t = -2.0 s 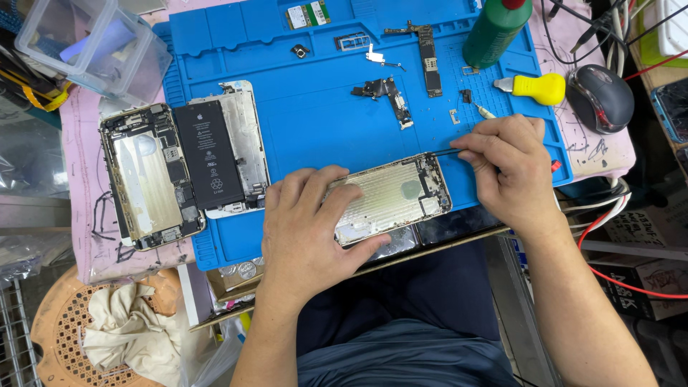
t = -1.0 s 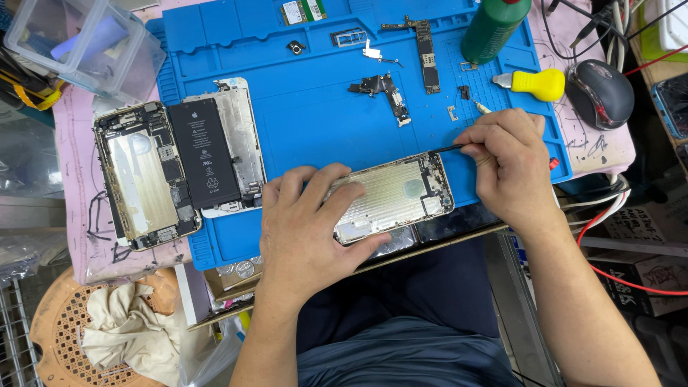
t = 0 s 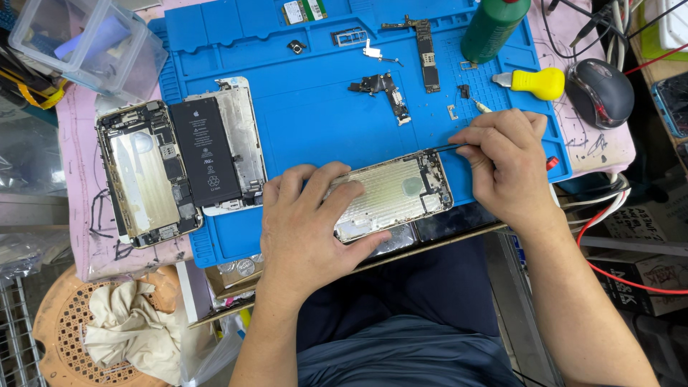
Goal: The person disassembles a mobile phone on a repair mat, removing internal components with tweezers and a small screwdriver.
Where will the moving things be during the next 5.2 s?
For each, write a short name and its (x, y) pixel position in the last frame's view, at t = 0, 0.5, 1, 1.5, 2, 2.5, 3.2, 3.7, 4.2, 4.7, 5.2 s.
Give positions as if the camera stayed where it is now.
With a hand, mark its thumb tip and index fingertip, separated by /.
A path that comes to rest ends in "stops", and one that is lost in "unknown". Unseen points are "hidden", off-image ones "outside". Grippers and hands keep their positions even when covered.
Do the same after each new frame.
right hand: (460, 148)/(456, 142) (461, 146)/(454, 143) (464, 149)/(458, 148) (466, 148)/(460, 148) (473, 134)/(471, 136) (469, 135)/(466, 132) (470, 156)/(471, 145) (466, 157)/(465, 146) (465, 152)/(466, 150) stops

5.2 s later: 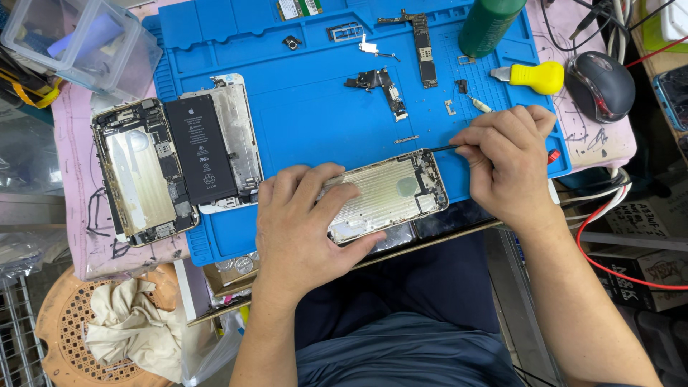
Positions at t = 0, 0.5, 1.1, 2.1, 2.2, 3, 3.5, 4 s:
black curved tweezers: (462, 145) (463, 145) (463, 142) (462, 143) (462, 143) (534, 106) (532, 97) (532, 97)
right hand: (461, 145)/(459, 145) (463, 143)/(462, 144) (465, 150)/(464, 140) (463, 146)/(464, 143) (463, 145)/(463, 142) (519, 114)/(523, 105) (523, 88)/(537, 51) (466, 54)/outside

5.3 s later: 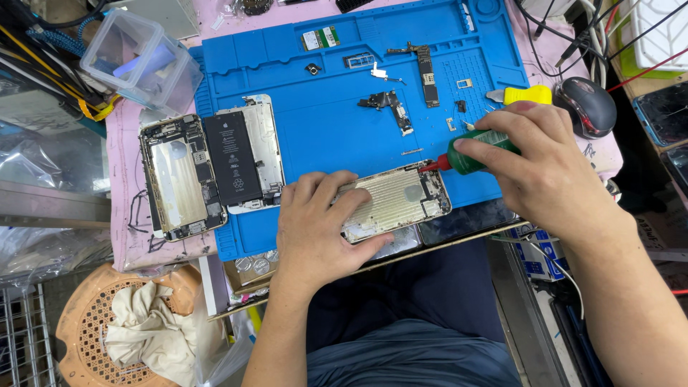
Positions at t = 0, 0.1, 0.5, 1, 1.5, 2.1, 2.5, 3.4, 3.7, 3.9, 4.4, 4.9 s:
black curved tweezers: (521, 116) (521, 116) (521, 116) (521, 116) (521, 116) (526, 115) (529, 117) (470, 209) (474, 193) stops
green bottle with red nozzle: (484, 152) (485, 154) (489, 148) (555, 45) (514, 45) stops
right hand: (499, 159)/(463, 146) (501, 162)/(465, 149) (496, 164)/(477, 140) (535, 70)/(585, 34) (507, 75)/(543, 31) (527, 135)/(530, 120) (521, 127)/(526, 110) (459, 206)/(464, 195) (468, 189)/(473, 184) (466, 187)/(472, 184) (460, 189)/(466, 186) (460, 189)/(463, 190)

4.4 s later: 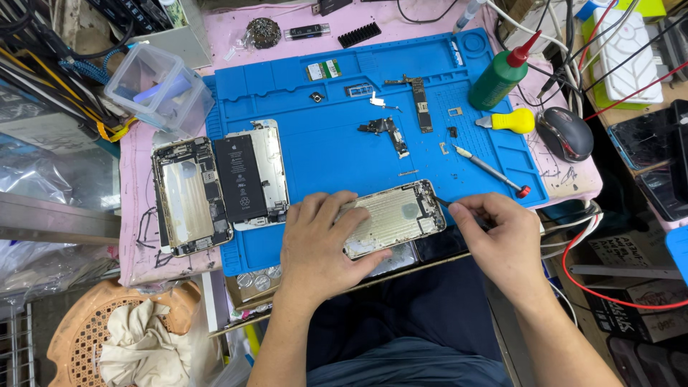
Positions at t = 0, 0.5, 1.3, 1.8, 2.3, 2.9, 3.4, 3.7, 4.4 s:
black curved tweezers: (467, 212) (466, 213) (482, 200) (431, 208) (422, 201) (426, 193) (423, 195) (423, 193) (427, 180)
left hand: (387, 257)/(362, 218) (387, 257)/(364, 219) (386, 256)/(363, 221) (386, 258)/(363, 220) (387, 257)/(365, 220) (388, 257)/(368, 218) (389, 257)/(381, 213) stops
right hand: (455, 208)/(460, 206) (455, 208)/(457, 209) (473, 203)/(489, 187) (434, 210)/(426, 191) (433, 205)/(428, 191) (436, 197)/(416, 187) (434, 196)/(419, 185) (432, 194)/(418, 186) (434, 185)/(420, 175)

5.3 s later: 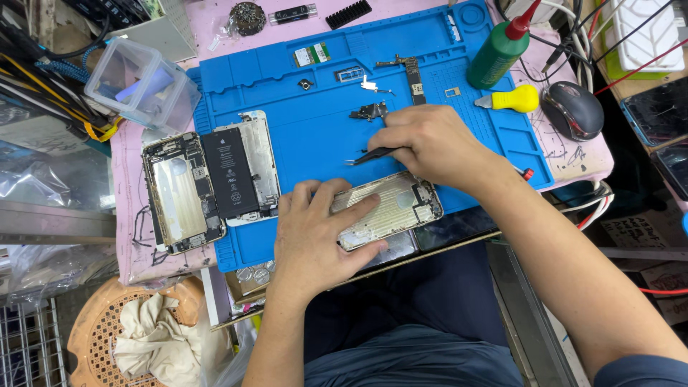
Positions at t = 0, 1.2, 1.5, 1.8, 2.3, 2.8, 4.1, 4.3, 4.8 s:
black curved tweezers: (382, 153) (417, 192) (418, 180) (422, 180) (419, 189) (479, 194) (521, 138) stops
small black flex cable: (353, 161) (370, 146) stops
right hand: (390, 152)/(376, 149) (435, 195)/(416, 181) (419, 191)/(420, 183) (422, 191)/(423, 183) (421, 201)/(421, 193) (484, 206)/(480, 187) (524, 151)/(524, 141) (503, 180)/(514, 163) (539, 192)/(555, 179)

